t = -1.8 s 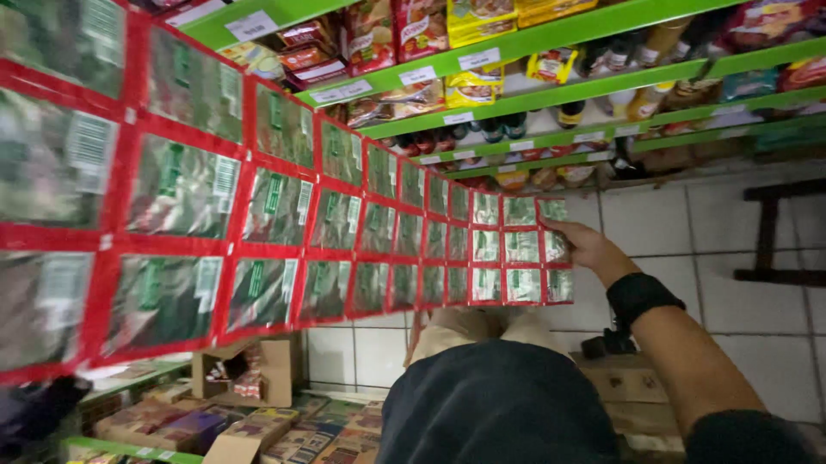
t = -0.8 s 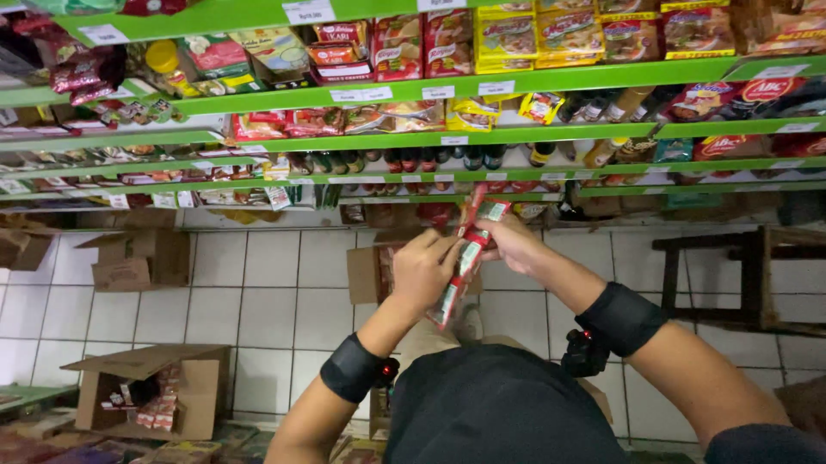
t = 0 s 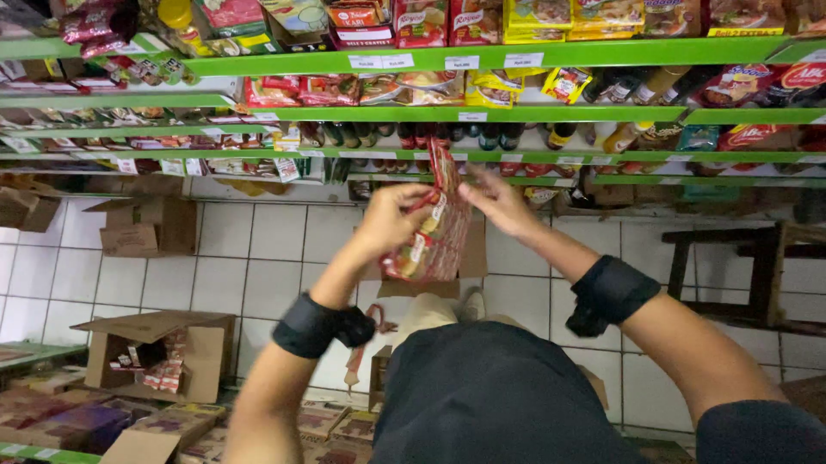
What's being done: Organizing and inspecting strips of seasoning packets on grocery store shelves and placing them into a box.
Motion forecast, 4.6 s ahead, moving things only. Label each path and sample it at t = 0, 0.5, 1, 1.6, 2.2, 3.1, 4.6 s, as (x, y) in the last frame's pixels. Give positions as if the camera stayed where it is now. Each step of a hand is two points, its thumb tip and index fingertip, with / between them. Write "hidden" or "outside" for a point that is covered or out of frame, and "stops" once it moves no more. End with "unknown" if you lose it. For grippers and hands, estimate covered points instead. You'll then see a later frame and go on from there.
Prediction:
sheet of red Royco seasoning packets: (432, 229) (396, 166) (423, 118) (497, 124) (487, 126) (537, 203) (467, 82)
left hand: (429, 210)/(433, 190) (373, 145)/(394, 120) (348, 82)/(327, 89) (398, 97)/(377, 75) (408, 87)/(395, 62) (490, 55)/(495, 105) (388, 5)/outside
right hand: (471, 184)/(466, 176) (447, 174)/(441, 163) (475, 130)/(477, 129) (563, 136)/(557, 137) (563, 113)/(561, 99) (606, 158)/(607, 133) (532, 182)/(531, 174)

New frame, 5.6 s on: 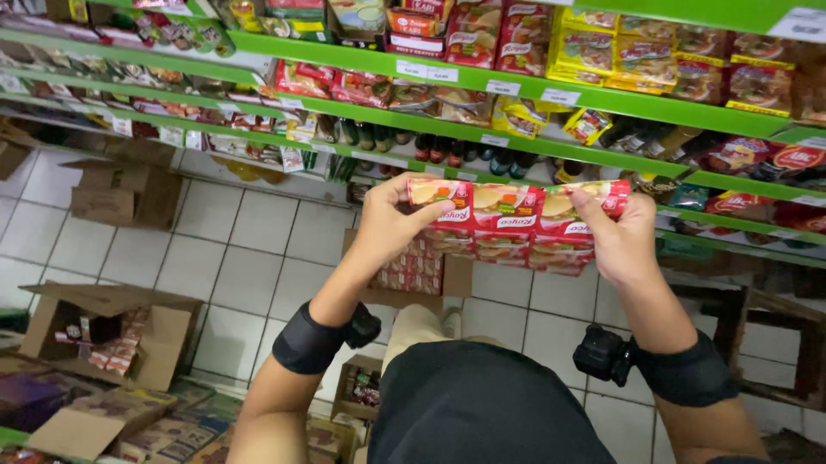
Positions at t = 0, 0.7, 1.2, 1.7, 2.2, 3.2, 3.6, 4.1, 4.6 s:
sheet of red Royco seasoning packets: (510, 222) (524, 197) (521, 193) (507, 181) (519, 268) (472, 235) (469, 247) (472, 196) (504, 266)
left hand: (449, 206)/(443, 182) (472, 146)/(456, 131) (466, 150)/(446, 129) (418, 159)/(411, 147) (476, 263)/(489, 246) (455, 224)/(464, 204) (446, 236)/(455, 218) (473, 226)/(488, 214) (495, 256)/(494, 227)
right hand: (577, 194)/(568, 193) (629, 147)/(614, 150) (625, 159)/(682, 123) (582, 190)/(578, 172) (568, 239)/(554, 227) (569, 227)/(504, 212) (533, 234)/(517, 227) (450, 271)/(487, 209) (524, 281)/(522, 258)

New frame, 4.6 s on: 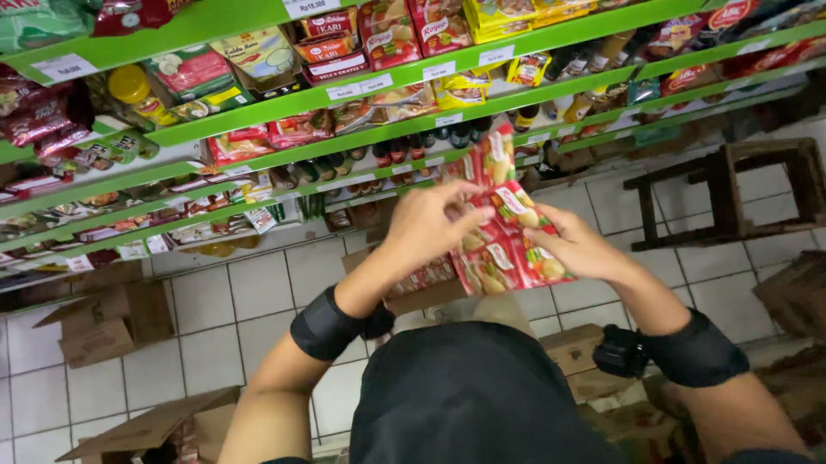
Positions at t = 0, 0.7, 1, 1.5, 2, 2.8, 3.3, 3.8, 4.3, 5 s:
sheet of red Royco seasoning packets: (501, 226) (549, 263) (546, 239) (548, 257) (554, 257) (582, 216) (576, 219) (575, 216) (565, 151) (567, 157)
left hand: (491, 221)/(476, 192) (537, 252)/(512, 238) (555, 240)/(528, 222) (538, 246)/(531, 241) (522, 231)/(517, 228) (501, 254)/(500, 197) (526, 215)/(528, 202) (520, 202)/(521, 182) (503, 163)/(500, 147) (504, 153)/(506, 147)
right hand: (525, 231)/(513, 210) (578, 259)/(538, 242) (546, 241)/(557, 227) (549, 251)/(549, 243) (550, 248)/(571, 248) (596, 175)/(593, 193) (591, 181)/(577, 199) (599, 132)/(564, 158) (607, 131)/(608, 97) (623, 130)/(637, 92)

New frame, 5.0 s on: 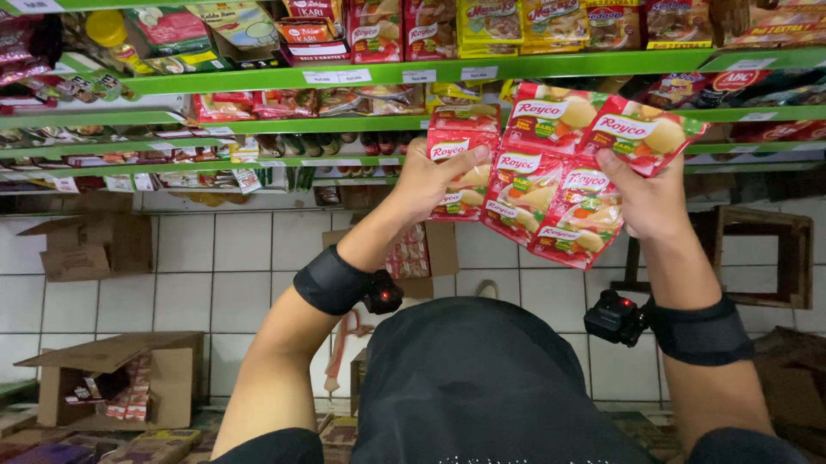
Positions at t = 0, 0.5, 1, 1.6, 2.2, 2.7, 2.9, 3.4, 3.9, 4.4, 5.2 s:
sheet of red Royco seasoning packets: (542, 170) (554, 159) (558, 169) (577, 180) (585, 183) (590, 186) (587, 189) (564, 182) (584, 177) (572, 189) (585, 210)
left hand: (479, 152)/(484, 146) (498, 156)/(498, 150) (491, 148)/(496, 147) (514, 196)/(520, 179) (517, 172)/(514, 153) (522, 172)/(521, 158) (527, 187)/(531, 170) (489, 156)/(492, 148) (498, 225)/(497, 137) (495, 195)/(503, 179) (502, 221)/(504, 195)
right hand: (603, 154)/(625, 118) (618, 146)/(636, 116) (621, 144)/(640, 112) (640, 162)/(652, 123) (650, 186)/(680, 140) (658, 181)/(672, 148) (663, 178)/(666, 138) (623, 203)/(629, 163) (656, 196)/(648, 161) (632, 227)/(631, 182) (654, 232)/(668, 184)

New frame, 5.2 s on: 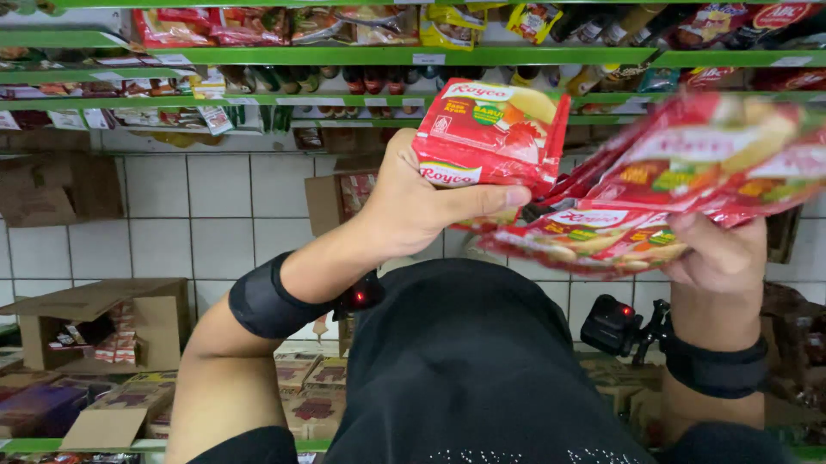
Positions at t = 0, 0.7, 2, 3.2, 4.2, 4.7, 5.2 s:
sheet of red Royco seasoning packets: (607, 187) (604, 192) (547, 203) (522, 277) (526, 286) (524, 295) (516, 305)
left hand: (512, 201)/(518, 170) (542, 219)/(547, 191) (532, 216)/(537, 196) (496, 245)/(503, 225) (501, 243)/(509, 219) (478, 295)/(491, 259) (477, 302)/(491, 268)
right hand: (679, 211)/(702, 157) (683, 231)/(696, 176) (596, 218)/(688, 124) (526, 271)/(540, 273) (515, 319)/(535, 295) (514, 317)/(517, 307) (517, 326)/(527, 323)

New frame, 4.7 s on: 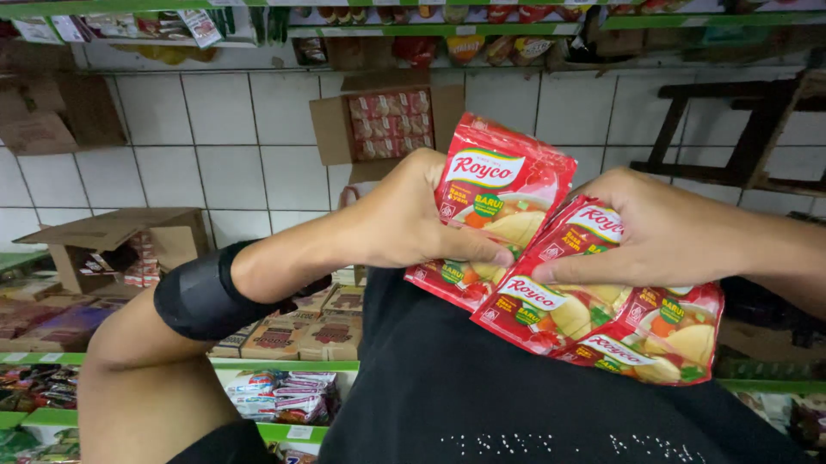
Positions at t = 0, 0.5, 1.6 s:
sheet of red Royco seasoning packets: (555, 258) (545, 268) (521, 250)
left hand: (501, 261)/(519, 217) (499, 268)/(518, 226) (499, 239)/(505, 192)
right hand: (541, 282)/(544, 266) (544, 291)/(555, 284) (620, 317)/(584, 297)

